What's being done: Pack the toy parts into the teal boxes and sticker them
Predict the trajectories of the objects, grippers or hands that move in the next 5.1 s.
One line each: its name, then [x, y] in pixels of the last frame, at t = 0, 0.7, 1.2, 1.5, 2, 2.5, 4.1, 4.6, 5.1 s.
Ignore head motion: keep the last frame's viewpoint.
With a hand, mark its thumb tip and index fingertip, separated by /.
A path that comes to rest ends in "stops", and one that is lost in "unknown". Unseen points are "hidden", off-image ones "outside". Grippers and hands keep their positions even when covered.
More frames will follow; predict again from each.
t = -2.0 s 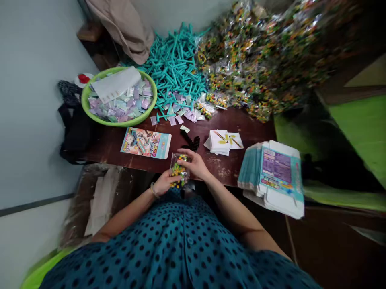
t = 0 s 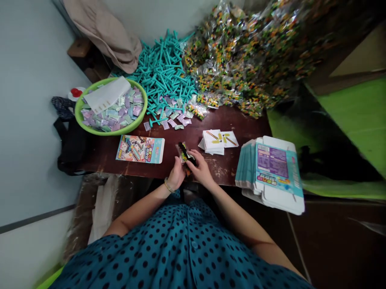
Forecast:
teal toy box: [141, 149] [135, 148] [134, 151] [133, 155] stops
stack of white picture cards: [218, 141] [218, 141] [221, 140] [217, 140] [214, 142] [211, 139] [222, 147] [229, 152] [229, 152]
left hand: [178, 153]/[190, 151] [137, 155]/[138, 147] [140, 163]/[142, 155] [144, 172]/[148, 160] [189, 177]/[192, 169] [196, 175]/[199, 170] unknown
right hand: [189, 159]/[187, 151] [170, 138]/[169, 134] [195, 138]/[199, 132] [205, 142]/[212, 132] [219, 134]/[227, 129] [224, 139]/[235, 134] [215, 142]/[212, 142] unknown

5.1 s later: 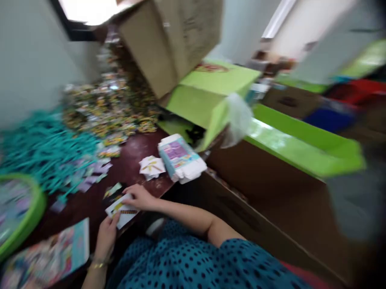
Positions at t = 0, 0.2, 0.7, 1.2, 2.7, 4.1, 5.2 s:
teal toy box: [48, 258] [48, 258] [48, 258] [48, 258] outside [31, 266] [31, 266]
clear bag of colorful bricks: [113, 193] [113, 193] [113, 193] [113, 193] [113, 193] [109, 198] [85, 215]
clear bag of colorful bricks: [109, 151] [109, 151] [109, 151] [114, 157] [69, 233] stops
white pickaxe picture card: [123, 210] [115, 234] [109, 223] [114, 208] [43, 278] hidden hidden
left hand: [123, 211]/[123, 213] [113, 231]/[117, 230] [101, 223]/[112, 218] [109, 209]/[114, 208] outside/[27, 277] [91, 222]/[102, 206] [83, 214]/[89, 210]
right hand: [121, 202]/[123, 198] [107, 205]/[107, 205] [102, 177]/[103, 173] [116, 157]/[117, 155] [42, 264]/[31, 268] [115, 197]/[108, 184] [85, 216]/[84, 212]

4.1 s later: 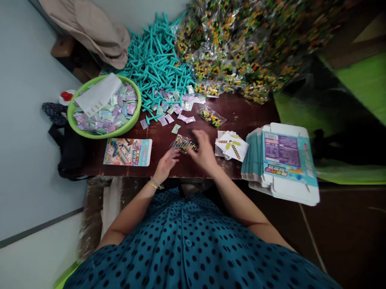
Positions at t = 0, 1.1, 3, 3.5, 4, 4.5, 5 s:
teal toy box: [128, 152] [128, 152] hidden [174, 201] [172, 197] [168, 190] [164, 195]
clear bag of colorful bricks: [184, 145] [160, 142] [166, 178] [171, 189] [167, 188] hidden hidden
black plastic toy plate: [186, 145] hidden [175, 165] [172, 180] [168, 169] hidden hidden
teal plastic toy tool: hidden hidden [169, 175] [172, 188] [166, 176] hidden hidden
left hand: [170, 157]/[176, 147] [160, 141]/[164, 141] unknown
right hand: [188, 147]/[189, 132] [163, 146]/[161, 141] [171, 182]/[168, 170] [178, 191]/[166, 179] [169, 186]/[159, 174] [169, 191]/[164, 184] [177, 176]/[170, 175]

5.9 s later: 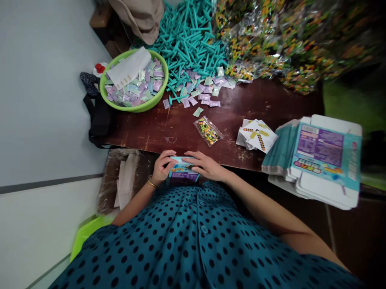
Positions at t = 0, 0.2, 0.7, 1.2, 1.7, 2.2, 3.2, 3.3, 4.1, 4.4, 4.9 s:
teal toy box: [183, 170] [185, 166] [140, 135] [152, 129] stops
teal toy box: [326, 157] [326, 157] [326, 157] [332, 154] [351, 156] [286, 156] [192, 155] [192, 161] [197, 168] [194, 167] [195, 141]
left hand: [176, 162]/[178, 164] [181, 170]/[176, 155] [154, 138]/[148, 124] [219, 154]/[221, 145] unknown
right hand: [192, 167]/[183, 160] [193, 161]/[185, 155] [248, 139]/[248, 131] [295, 160]/[311, 156] [325, 165]/[314, 158] unknown

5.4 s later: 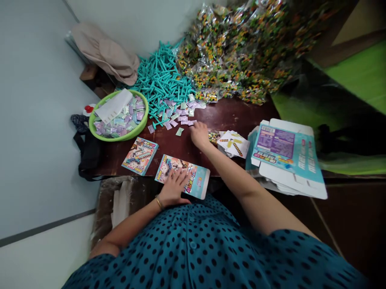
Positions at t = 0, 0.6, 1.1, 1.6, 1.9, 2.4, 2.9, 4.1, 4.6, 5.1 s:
teal toy box: [183, 176] [180, 165] [167, 151] [179, 153] [180, 151] [174, 153] [172, 140] [162, 139] stops
clear bag of colorful bricks: [213, 137] [213, 137] [213, 137] [213, 137] [213, 137] [213, 137] [207, 133] [173, 119] [198, 126] [194, 124]
small pale green sachet: [180, 132] [193, 145] hidden hidden hidden hidden hidden hidden hidden hidden
left hand: [192, 200]/[192, 174] [184, 190]/[193, 176] [161, 151]/[162, 150] [174, 154]/[175, 152] [175, 152]/[177, 151] [170, 152]/[174, 151] [174, 157]/[181, 151] [175, 123]/[177, 123] [195, 128]/[197, 124] [197, 126]/[199, 130]
right hand: [190, 132]/[188, 130] [195, 147]/[193, 148] [192, 153]/[186, 147] [230, 147]/[229, 141] [227, 149]/[223, 146] [174, 171]/[170, 168] [201, 139]/[201, 137] [176, 135]/[170, 134] [343, 86]/[330, 102] [195, 145]/[188, 140]

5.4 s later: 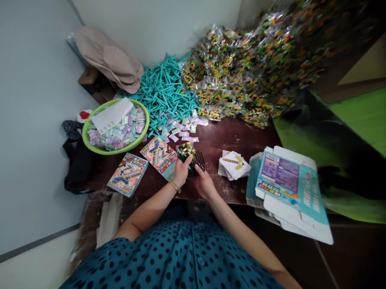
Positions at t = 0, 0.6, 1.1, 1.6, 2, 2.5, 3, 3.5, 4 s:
teal toy box: [160, 157] [163, 154] [178, 161] [191, 165] [189, 164] [187, 167] [186, 169] [148, 172] [122, 178]
clear bag of colorful bricks: [186, 152] [194, 167] hidden hidden hidden hidden hidden hidden hidden
black plastic toy plate: [198, 161] [206, 170] hidden hidden hidden hidden hidden hidden hidden
teal plastic toy tool: [189, 166] [200, 181] [192, 169] hidden hidden hidden hidden hidden hidden
left hand: [193, 154]/[193, 155] [171, 166]/[174, 159] [187, 168]/[189, 161] [178, 160]/[178, 153] [179, 159]/[180, 154] [176, 157]/[182, 152] [181, 170]/[180, 157] [158, 195]/[162, 179] [156, 185]/[157, 174]
right hand: [197, 163]/[194, 159] [204, 175]/[202, 170] [195, 166]/[192, 162] [204, 160]/[202, 149] [202, 156]/[196, 148] [191, 160]/[183, 153] [195, 169]/[188, 158] [164, 163]/[165, 153] [225, 182]/[232, 169]

